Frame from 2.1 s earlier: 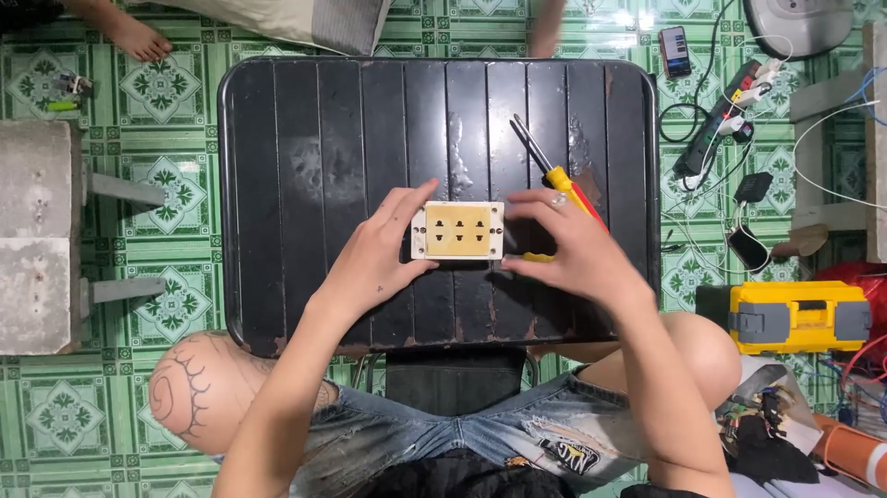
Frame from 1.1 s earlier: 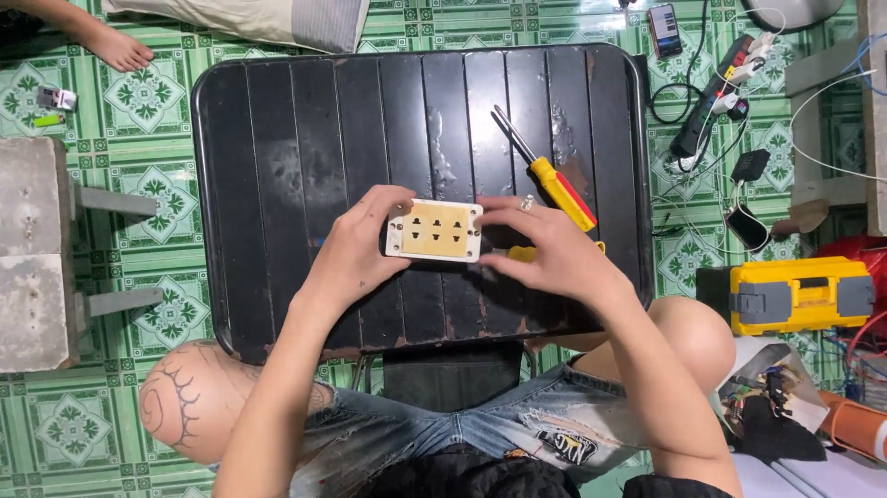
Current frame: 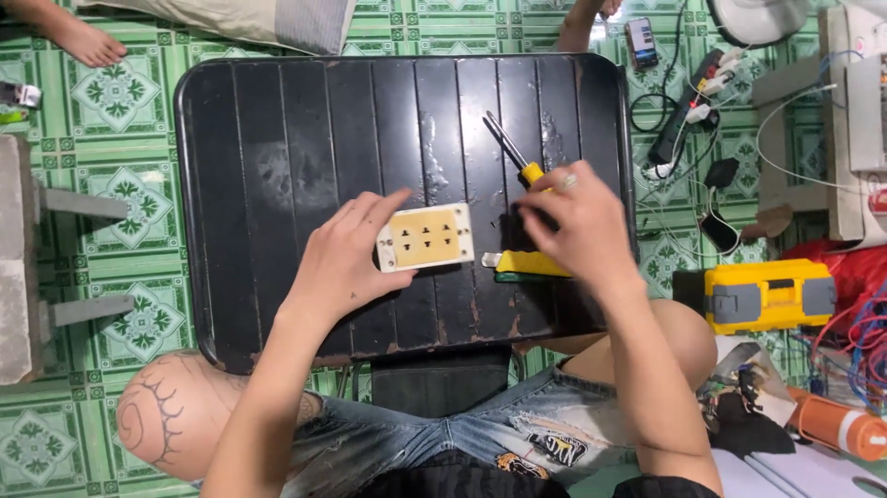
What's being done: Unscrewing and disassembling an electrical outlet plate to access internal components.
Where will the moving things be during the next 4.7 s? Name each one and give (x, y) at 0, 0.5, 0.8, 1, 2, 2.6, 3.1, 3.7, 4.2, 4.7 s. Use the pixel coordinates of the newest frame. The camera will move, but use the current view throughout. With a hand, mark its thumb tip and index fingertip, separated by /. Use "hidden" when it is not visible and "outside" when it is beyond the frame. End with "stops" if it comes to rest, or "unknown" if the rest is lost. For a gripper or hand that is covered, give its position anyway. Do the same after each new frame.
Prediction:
cream electrical outlet box with yellow socket plate: (425, 238) (392, 209) (400, 215) (401, 233) (381, 202) (383, 204) stops
yellow and red screwdriver: (535, 177) (542, 164) (563, 167) (558, 162) (518, 226) (518, 227) (516, 238) (519, 236) stops
left hand: (415, 277)/(405, 197) (417, 234)/(362, 207) (418, 242)/(368, 222) (421, 256)/(363, 209) (396, 210)/(363, 190) (402, 211)/(360, 189) (403, 211)/(359, 188) (400, 212)/(360, 189) (403, 212)/(360, 190) (423, 214)/(357, 191)
right hand: (525, 209)/(526, 207) (562, 200)/(573, 174) (600, 167)/(613, 145) (623, 161)/(612, 149) (557, 226)/(564, 198) (557, 231)/(567, 201) (554, 249)/(569, 220) (558, 248)/(572, 216) (558, 239)/(570, 212) (556, 244)/(572, 206)

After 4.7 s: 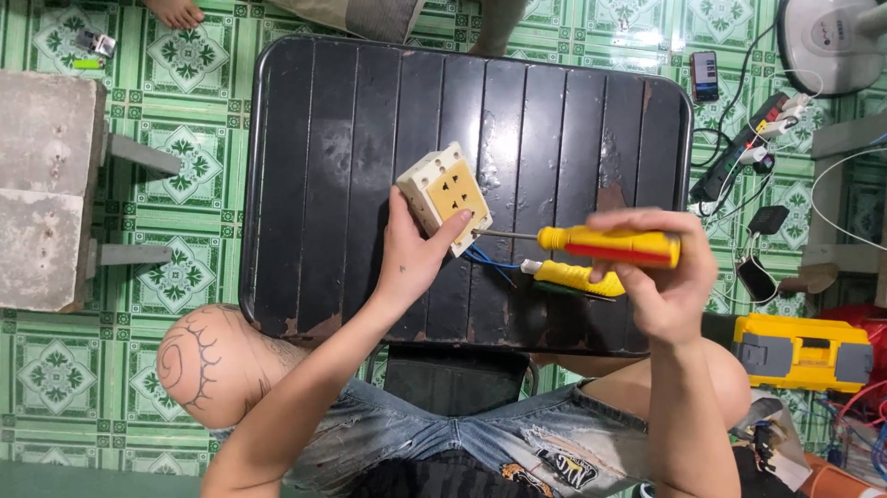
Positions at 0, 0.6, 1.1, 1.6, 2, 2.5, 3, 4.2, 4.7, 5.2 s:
cream electrical outlet box with yellow socket plate: (443, 198) (426, 183) (437, 184) (448, 199) (446, 201) (473, 210) (476, 213) (435, 197) (439, 216) (433, 204)
yellow and red screwdriver: (582, 242) (548, 234) (559, 218) (558, 218) (572, 215) (572, 215) (572, 215) (591, 206) (631, 257) (611, 243)
left hand: (482, 209)/(416, 178) (463, 210)/(405, 171) (454, 209)/(412, 161) (459, 232)/(430, 171) (449, 197)/(435, 149) (487, 245)/(466, 157) (489, 253)/(475, 159) (454, 232)/(444, 176) (444, 255)/(454, 196) (452, 242)/(449, 185)
right hand: (612, 258)/(635, 223) (579, 235)/(566, 223) (573, 240)/(575, 209) (576, 242)/(573, 213) (496, 258)/(521, 176) (479, 272)/(513, 172) (479, 277)/(513, 179) (590, 228)/(605, 201) (662, 266)/(661, 228) (614, 267)/(638, 226)

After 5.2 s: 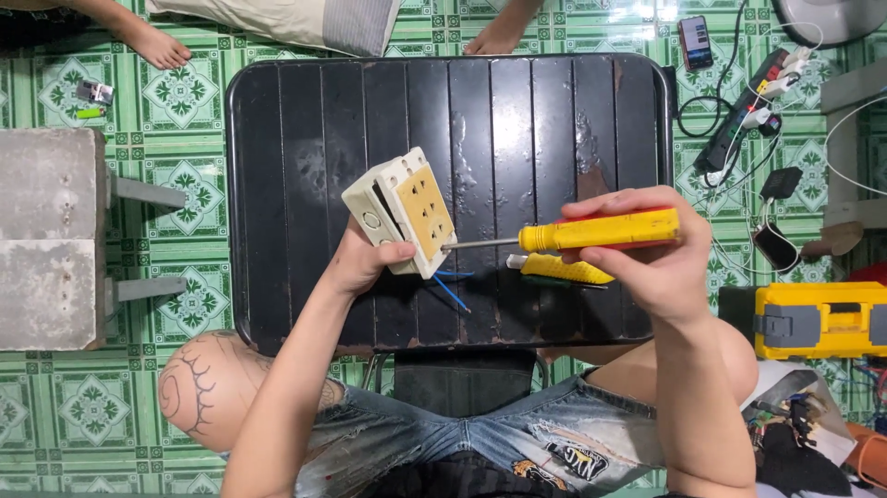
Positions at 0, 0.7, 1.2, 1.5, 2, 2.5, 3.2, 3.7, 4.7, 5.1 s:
cream electrical outlet box with yellow socket plate: (401, 213) (398, 207) (400, 210) (398, 210) (394, 199) (435, 229) (405, 217) (412, 218) (404, 215) (405, 213)
yellow and red screwdriver: (568, 235) (546, 226) (542, 230) (552, 211) (599, 200) (514, 257) (615, 258) (596, 243) (557, 239) (556, 240)
left hand: (423, 249)/(416, 192) (427, 233)/(410, 178) (428, 241)/(400, 179) (431, 230)/(405, 182) (408, 213)/(402, 179) (479, 275)/(451, 198) (419, 248)/(416, 185) (428, 256)/(426, 192) (431, 255)/(420, 196) (435, 258)/(413, 188)
right hand: (579, 258)/(599, 214) (615, 199)/(588, 186) (593, 196)/(583, 167) (593, 200)/(605, 154) (691, 154)/(651, 161) (463, 294)/(481, 217) (722, 223)/(628, 216) (704, 236)/(642, 213) (661, 202)/(600, 186) (613, 204)/(601, 163)

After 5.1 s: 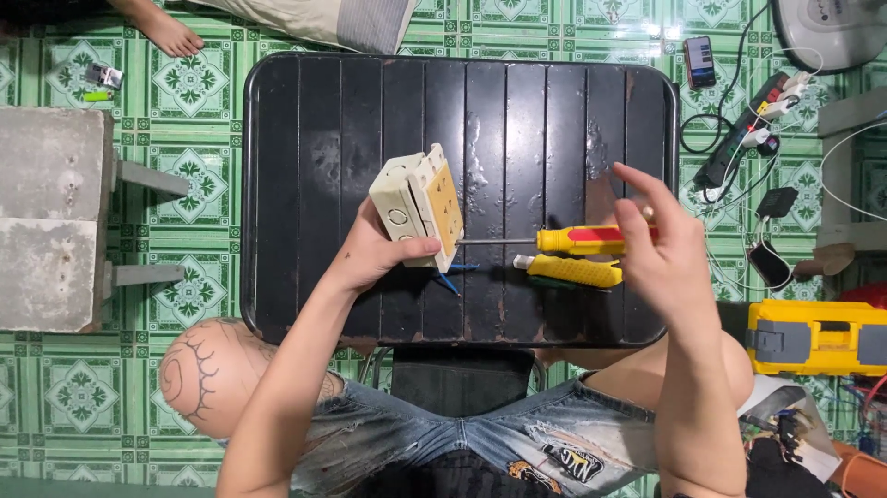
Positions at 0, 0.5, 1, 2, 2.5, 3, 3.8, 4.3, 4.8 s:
cream electrical outlet box with yellow socket plate: (419, 208) (413, 205) (414, 208) (411, 194) (431, 214) (447, 218) (439, 215) stops
yellow and red screwdriver: (565, 241) (563, 240) (565, 243) (566, 208) (541, 218) stops
left hand: (446, 253)/(427, 184) (440, 251)/(414, 169) (438, 254)/(417, 174) (441, 212)/(411, 172) (458, 249)/(441, 189) (480, 259)/(453, 187) (475, 267)/(448, 185) (477, 269)/(450, 189) (473, 262)/(446, 184)
right hand: (623, 207)/(613, 167) (610, 222)/(614, 165) (604, 245)/(607, 169) (584, 216)/(584, 185) (481, 301)/(501, 191) (465, 284)/(486, 190) (480, 255)/(480, 246) (477, 253)/(478, 237) (477, 253)/(487, 223)

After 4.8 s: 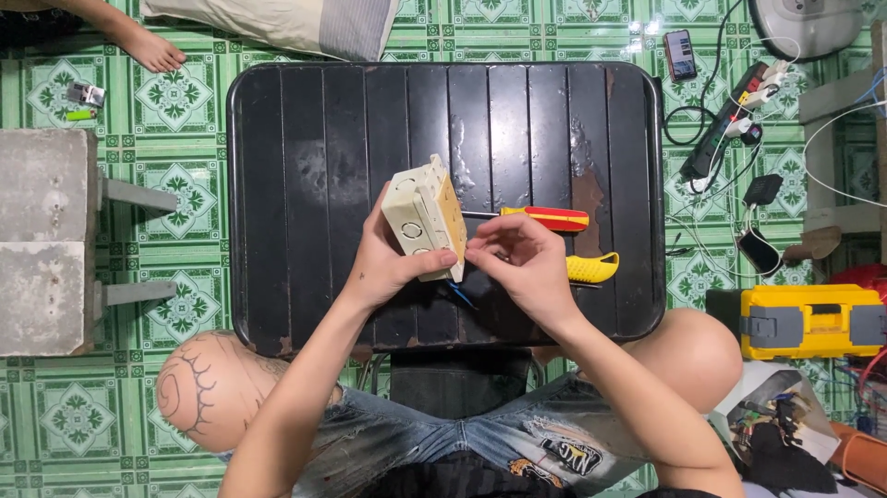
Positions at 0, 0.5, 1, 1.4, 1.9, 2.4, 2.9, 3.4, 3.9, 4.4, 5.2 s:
left hand: (463, 266)/(432, 190) (462, 263)/(431, 191) (463, 264)/(432, 191) (465, 265)/(434, 194) (466, 265)/(435, 196) (464, 264)/(436, 190) (464, 261)/(434, 192) (465, 260)/(436, 195) (451, 237)/(439, 206) (457, 255)/(427, 194) (460, 256)/(428, 189)
right hand: (467, 257)/(476, 226) (467, 259)/(480, 221) (470, 256)/(480, 222) (469, 257)/(479, 219) (470, 263)/(479, 223) (470, 263)/(481, 224) (471, 262)/(479, 222) (468, 263)/(475, 223) (468, 257)/(467, 245) (465, 264)/(465, 252) (467, 258)/(472, 243)

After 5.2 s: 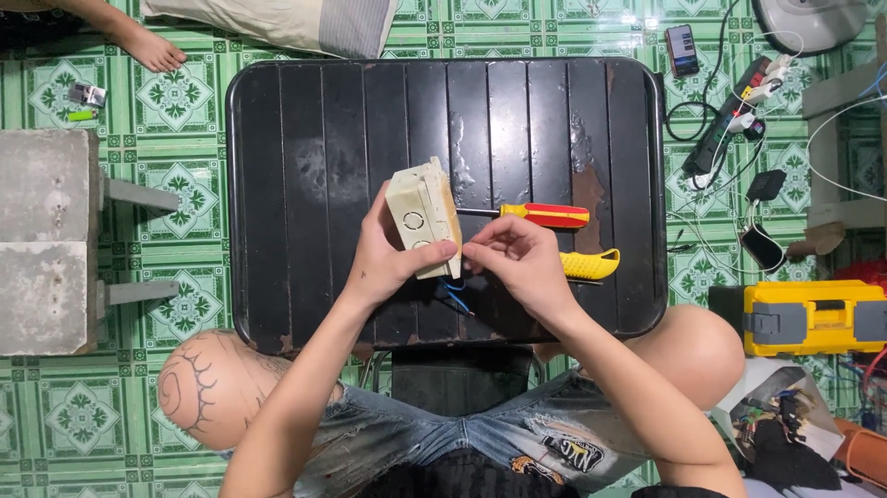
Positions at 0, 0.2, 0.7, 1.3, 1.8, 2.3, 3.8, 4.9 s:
left hand: (458, 252)/(426, 185) (459, 251)/(430, 187) (453, 248)/(428, 195) (460, 251)/(431, 191) (448, 243)/(433, 200) (457, 254)/(433, 192) (454, 239)/(446, 212) (445, 218)/(403, 187)
right hand: (466, 254)/(470, 238) (462, 259)/(472, 233) (461, 260)/(467, 248) (465, 256)/(462, 251) (471, 266)/(470, 237) (466, 266)/(461, 256) (457, 273)/(460, 278) (485, 237)/(480, 226)

